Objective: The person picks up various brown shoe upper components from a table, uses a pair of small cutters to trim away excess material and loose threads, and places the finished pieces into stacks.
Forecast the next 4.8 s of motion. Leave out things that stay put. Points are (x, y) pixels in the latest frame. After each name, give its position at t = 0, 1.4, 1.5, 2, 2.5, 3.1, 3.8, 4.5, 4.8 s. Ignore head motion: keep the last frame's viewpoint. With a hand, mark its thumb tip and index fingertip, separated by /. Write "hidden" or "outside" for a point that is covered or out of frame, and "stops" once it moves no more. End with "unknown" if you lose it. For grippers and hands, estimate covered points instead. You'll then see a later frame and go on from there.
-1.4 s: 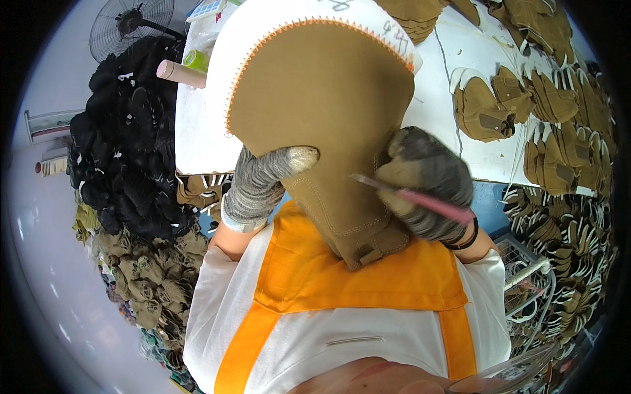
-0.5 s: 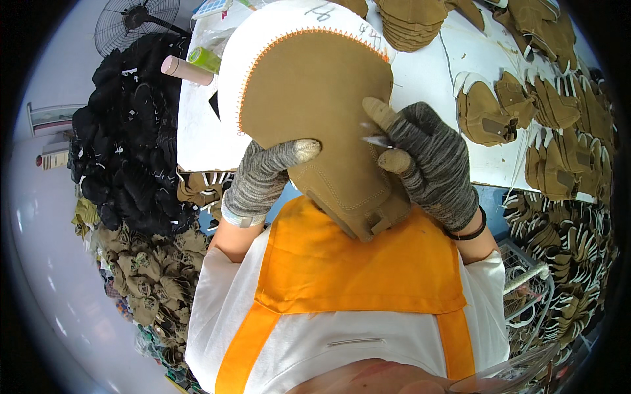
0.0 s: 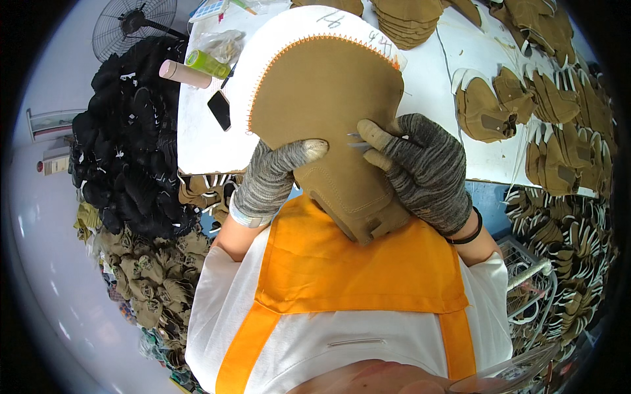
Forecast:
brown shoe upper with white toe lining: (330, 118) (323, 112) (323, 112) (324, 114) (326, 114) (314, 106) (317, 107) (298, 112) hidden
pink thread snips: (363, 141) (359, 139) (358, 140) (362, 139) (361, 143) (418, 110) (442, 80) (423, 125) (420, 123)
left hand: (317, 144)/(324, 123) (314, 146)/(316, 118) (313, 146)/(315, 118) (315, 148)/(319, 123) (314, 149)/(321, 123) (293, 132)/(301, 102) (293, 137)/(298, 101) (240, 127)/(264, 88) unknown
right hand: (373, 157)/(366, 128) (376, 153)/(367, 128) (377, 154)/(366, 130) (381, 156)/(369, 132) (383, 154)/(371, 131) (379, 128)/(390, 78) (403, 84)/(411, 56) (417, 127)/(423, 122) (420, 129)/(424, 119)

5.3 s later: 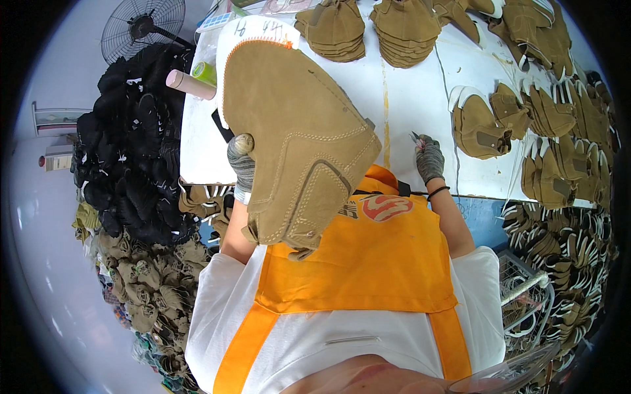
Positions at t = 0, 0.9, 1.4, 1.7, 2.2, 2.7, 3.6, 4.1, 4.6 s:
brown shoe upper with white toe lining: hidden (299, 132) (318, 125) (323, 119) (342, 114) (336, 106) (259, 87) (314, 108) (287, 103)
right hand: (420, 148)/(422, 138) (364, 122)/(352, 109) (384, 112)/(377, 119) (385, 112)/(372, 108) (386, 95)/(353, 93) (357, 113)/(349, 100) (367, 109)/(352, 104) (365, 130)/(358, 113) (366, 119)/(361, 94)

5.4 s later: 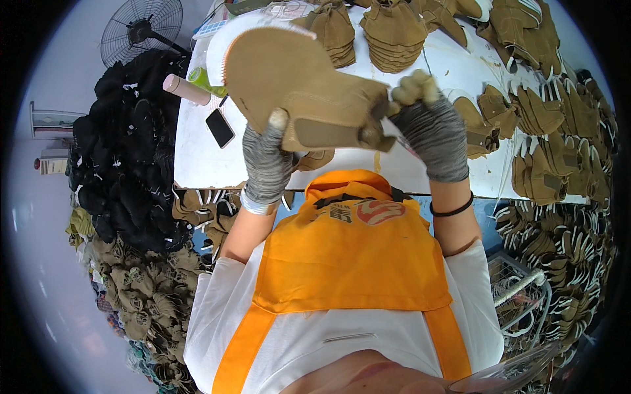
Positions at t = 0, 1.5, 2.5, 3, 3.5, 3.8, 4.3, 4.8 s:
brown shoe upper with white toe lining: (301, 94) (325, 146) (327, 142) (326, 138) (331, 139) (331, 142) stops
pink thread snips: hidden (367, 126) (406, 128) (411, 128) (409, 125) (387, 120) (367, 124) (376, 120)
left hand: (280, 116)/(281, 93) (289, 136)/(312, 130) (298, 142)/(308, 129) (310, 145)/(309, 126) (312, 153)/(312, 131) (287, 134)/(310, 119) (293, 129)/(316, 118) (289, 131)/(314, 122)
right hand: (401, 94)/(396, 92) (384, 136)/(376, 112) (390, 138)/(390, 120) (384, 128)/(386, 113) (378, 127)/(384, 110) (380, 133)/(374, 115) (364, 135)/(372, 121) (377, 126)/(378, 118)

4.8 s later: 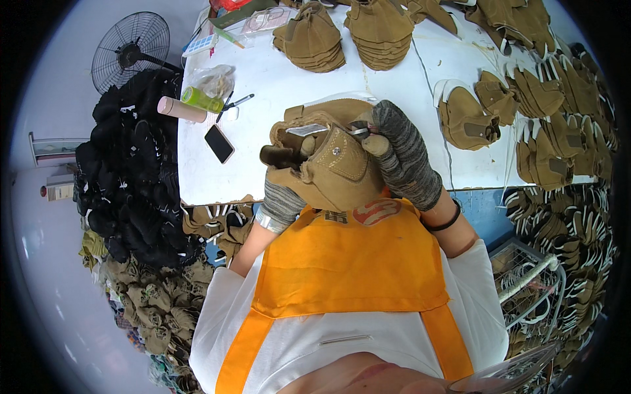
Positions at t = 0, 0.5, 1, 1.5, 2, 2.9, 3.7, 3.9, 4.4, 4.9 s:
brown shoe upper with white toe lining: (325, 154) (318, 138) (281, 109) (283, 116) (284, 118) (279, 121) (274, 115) (267, 114) (289, 104) (315, 95)
pink thread snips: (362, 131) (380, 120) (398, 109) (377, 107) (373, 107) (369, 105) (403, 90) (419, 98) (379, 133) (421, 135)
left hand: (282, 146)/(306, 133) (260, 149)/(275, 137) (248, 117)/(260, 99) (246, 119)/(258, 102) (255, 122)/(262, 104) (249, 127)/(261, 109) (254, 130)/(258, 112) (237, 125)/(249, 108) (267, 120)/(273, 101) (293, 110)/(299, 94)
right hand: (363, 138)/(364, 127) (424, 118)/(405, 95) (374, 121)/(380, 104) (384, 121)/(385, 101) (383, 118)/(385, 99) (380, 115)/(382, 99) (395, 98)/(400, 92) (396, 104)/(399, 97) (365, 138)/(364, 125) (414, 139)/(409, 134)

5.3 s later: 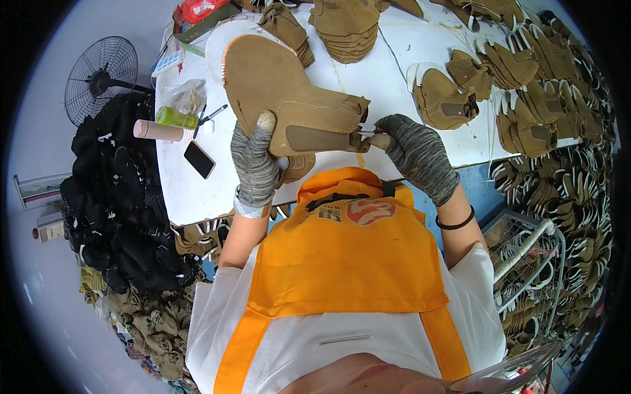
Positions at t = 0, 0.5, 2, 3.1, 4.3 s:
brown shoe upper with white toe lining: (286, 97) (279, 100) (268, 99) (255, 130) (272, 149)
pink thread snips: (371, 132) (371, 130) (415, 114) hidden (395, 127)
left hand: (265, 116)/(269, 98) (261, 120)/(262, 101) (244, 118)/(250, 101) (249, 146)/(248, 135) (263, 158)/(263, 163)
right hand: (375, 140)/(384, 130) (380, 138)/(386, 134) (418, 127)/(412, 132) (294, 88)/(281, 106) (292, 132)/(305, 118)

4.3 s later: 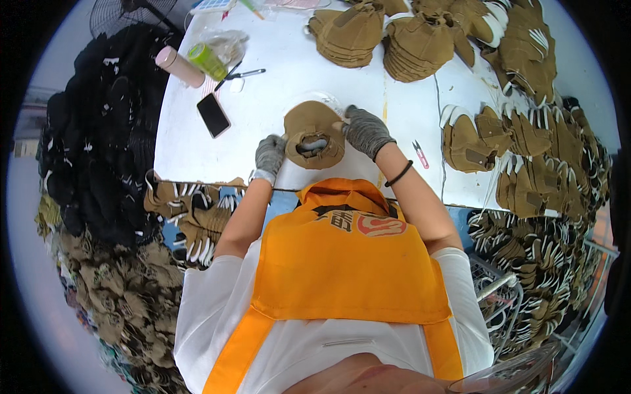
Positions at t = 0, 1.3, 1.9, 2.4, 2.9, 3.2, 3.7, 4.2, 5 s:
brown shoe upper with white toe lining: (314, 133) (331, 121) stops
brown shoe upper with elastic side panel: (347, 28) (347, 28) (346, 30) outside (378, 59) (379, 51) (367, 63) (352, 53) (339, 62)
left hand: (283, 137)/(279, 142) (273, 143)/(275, 145) (274, 133)/(278, 137) (270, 122)/(275, 123) (334, 12)/(375, 20) (363, 19)/(387, 18) (383, 40)/(381, 26) (341, 27)/(361, 22) (390, 74)/(373, 48)
right hand: (337, 124)/(352, 115) (329, 275)/(313, 272) (377, 12)/outside outside (445, 7)/outside (473, 29)/(475, 14) (441, 63)/(454, 38) (438, 101)/(443, 99) (453, 87)/(444, 80)

